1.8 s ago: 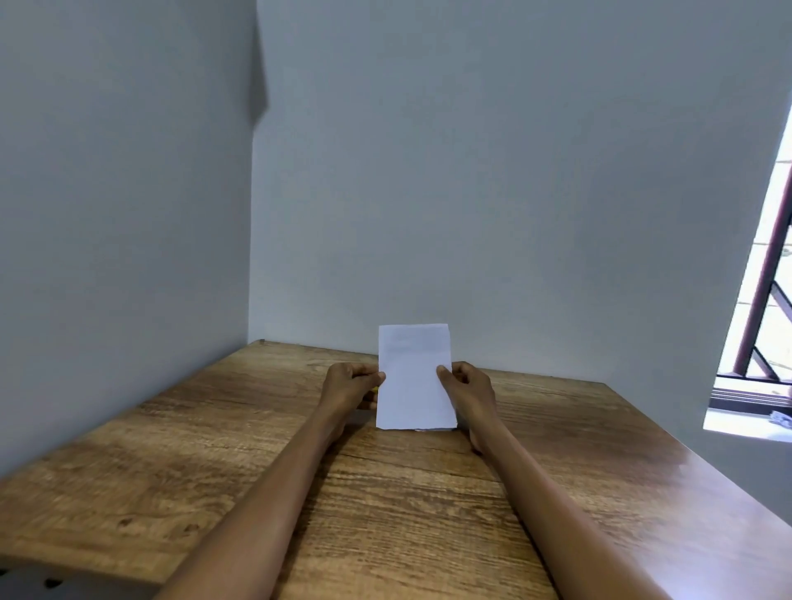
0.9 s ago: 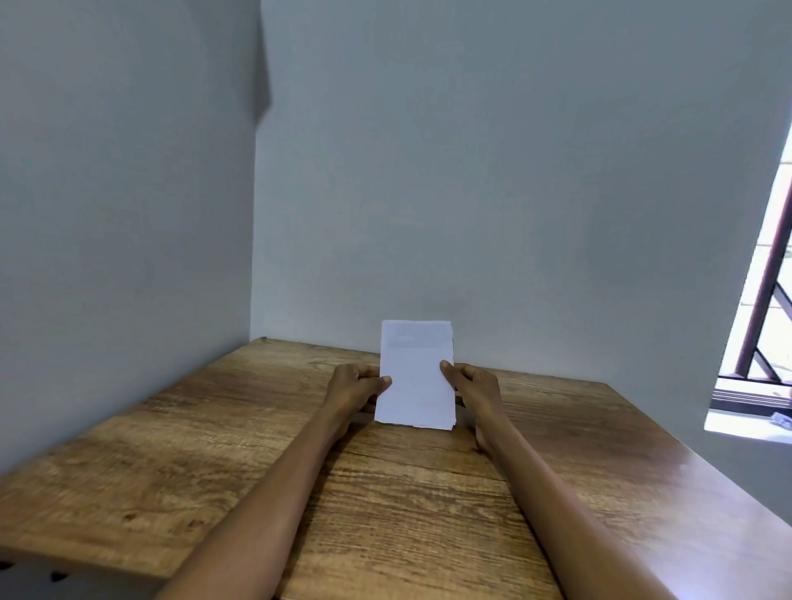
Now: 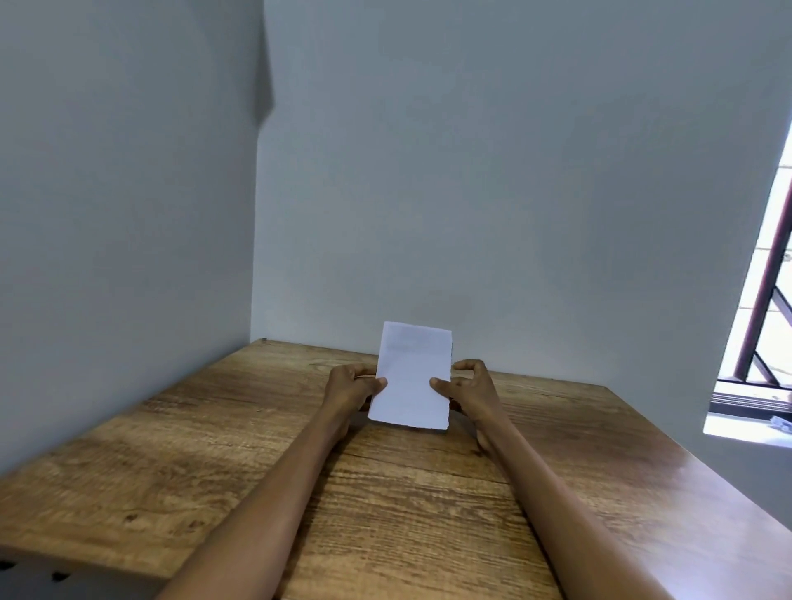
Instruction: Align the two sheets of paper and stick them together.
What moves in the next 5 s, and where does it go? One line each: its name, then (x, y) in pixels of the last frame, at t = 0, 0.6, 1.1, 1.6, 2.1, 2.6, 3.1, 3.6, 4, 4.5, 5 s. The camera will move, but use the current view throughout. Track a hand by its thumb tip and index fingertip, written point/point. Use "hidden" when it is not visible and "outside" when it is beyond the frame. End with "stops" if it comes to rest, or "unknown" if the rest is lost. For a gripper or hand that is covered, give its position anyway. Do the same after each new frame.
white paper sheets stuck together: (412, 376) (405, 363) (407, 360) (422, 351) (412, 331) (422, 322) (418, 342) (432, 360) (420, 356) (421, 358) (428, 357)
left hand: (383, 382)/(381, 372) (377, 375)/(373, 363) (378, 371)/(376, 363) (396, 376)/(395, 377) (394, 376)/(395, 376) (388, 352)/(388, 357) (414, 381)/(407, 370) (421, 396)/(416, 384) (404, 374)/(397, 360) (405, 375)/(396, 359) (381, 357)/(387, 367)
right hand: (430, 380)/(451, 368) (422, 387)/(423, 396) (429, 375)/(457, 396) (440, 366)/(450, 392) (404, 374)/(407, 377) (437, 362)/(436, 372) (449, 354)/(446, 361) (468, 353)/(465, 363) (452, 357)/(452, 364) (450, 362)/(446, 369) (456, 362)/(454, 369)

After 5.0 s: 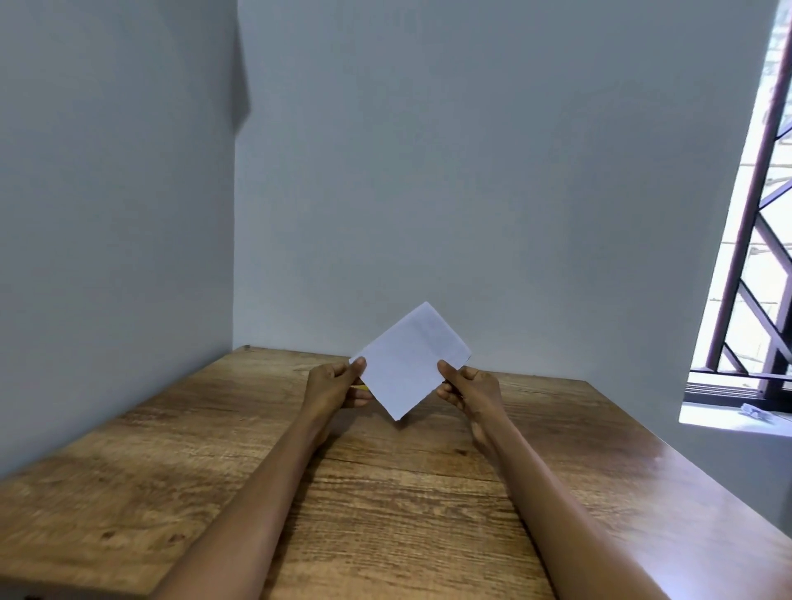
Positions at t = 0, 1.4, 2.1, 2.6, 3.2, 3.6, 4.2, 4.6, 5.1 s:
white paper sheets stuck together: (411, 359) (404, 350) (393, 364) (402, 374) (421, 390) (399, 422) (418, 403) (418, 380) (410, 387)
left hand: (364, 360)/(371, 370) (377, 366)/(377, 368) (403, 400)/(401, 393) (411, 411)/(405, 400) (370, 344)/(378, 365) (392, 364)/(391, 364) (377, 373)/(378, 377) (387, 371)/(380, 363) (382, 388)/(376, 378)
right hand: (439, 363)/(438, 369) (455, 361)/(454, 365) (442, 357)/(443, 361) (447, 357)/(444, 366) (463, 358)/(457, 366) (415, 364)/(411, 369) (444, 355)/(445, 355) (462, 348)/(457, 353) (443, 363)/(440, 381)

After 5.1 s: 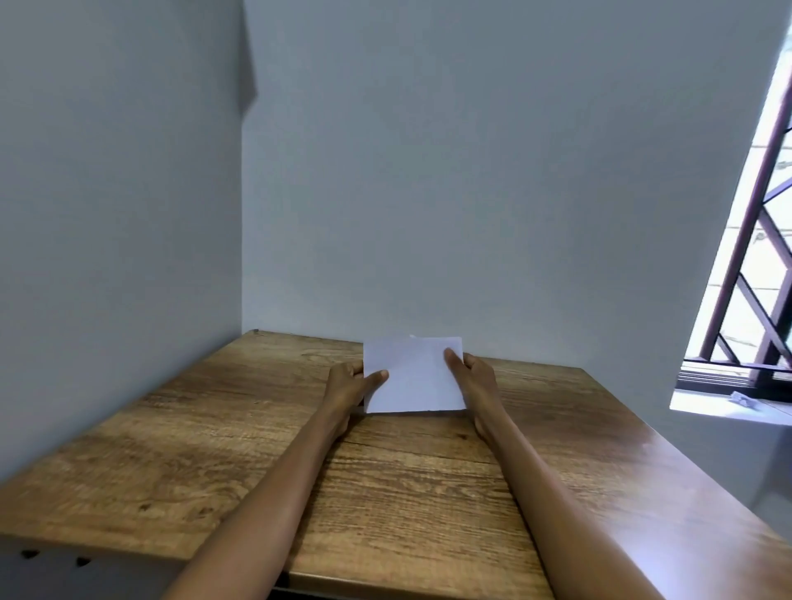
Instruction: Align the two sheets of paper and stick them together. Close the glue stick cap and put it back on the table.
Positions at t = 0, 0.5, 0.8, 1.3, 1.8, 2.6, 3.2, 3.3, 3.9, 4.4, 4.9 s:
white paper sheets stuck together: (415, 375) (419, 372) (410, 363) (434, 362) (497, 383) stops
blue glue stick: (414, 360) (414, 360) (414, 360) (414, 360) (414, 360) (414, 360) (407, 343) (409, 344) (401, 338) (391, 332) (383, 334)
left hand: (387, 375)/(382, 365) (381, 366)/(382, 381) (370, 357)/(367, 375) (399, 376)/(384, 394) (472, 383)/(463, 383) (386, 338)/(389, 336) (407, 341)/(411, 349) (410, 341)/(416, 350) (402, 339)/(407, 340) (392, 334)/(398, 332) (385, 334)/(390, 331)
right hand: (446, 352)/(442, 369) (457, 357)/(454, 384) (434, 377)/(436, 371) (467, 379)/(478, 379) (536, 388)/(535, 389) (402, 369)/(422, 351) (401, 350)/(393, 352) (402, 354)/(391, 357) (383, 357)/(398, 361) (385, 356)/(385, 353) (379, 356)/(377, 352)

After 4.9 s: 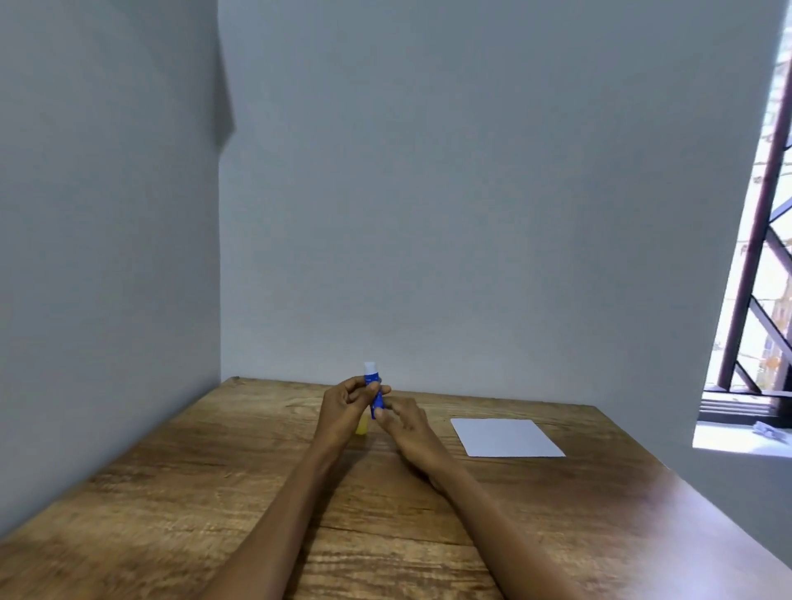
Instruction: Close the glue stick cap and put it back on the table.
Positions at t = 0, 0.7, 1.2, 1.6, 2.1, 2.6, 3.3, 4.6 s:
blue glue stick: (374, 390) (386, 395) (377, 389) (389, 391) (397, 394) (402, 401) (342, 385) (378, 413)
yellow glue stick cap: (361, 426) (361, 426) (361, 426) hidden hidden hidden (361, 419) (386, 389)
left hand: (377, 384)/(382, 380) (387, 388)/(393, 384) (381, 385)/(387, 381) (396, 389)/(397, 382) (403, 402)/(403, 384) (404, 404)/(399, 383) (348, 380)/(341, 377) (389, 408)/(385, 395)
right hand: (371, 410)/(368, 405) (369, 414)/(385, 413) (370, 412)/(372, 405) (373, 409)/(390, 406) (386, 409)/(399, 395) (389, 410)/(406, 405) (349, 427)/(360, 402) (389, 387)/(385, 375)

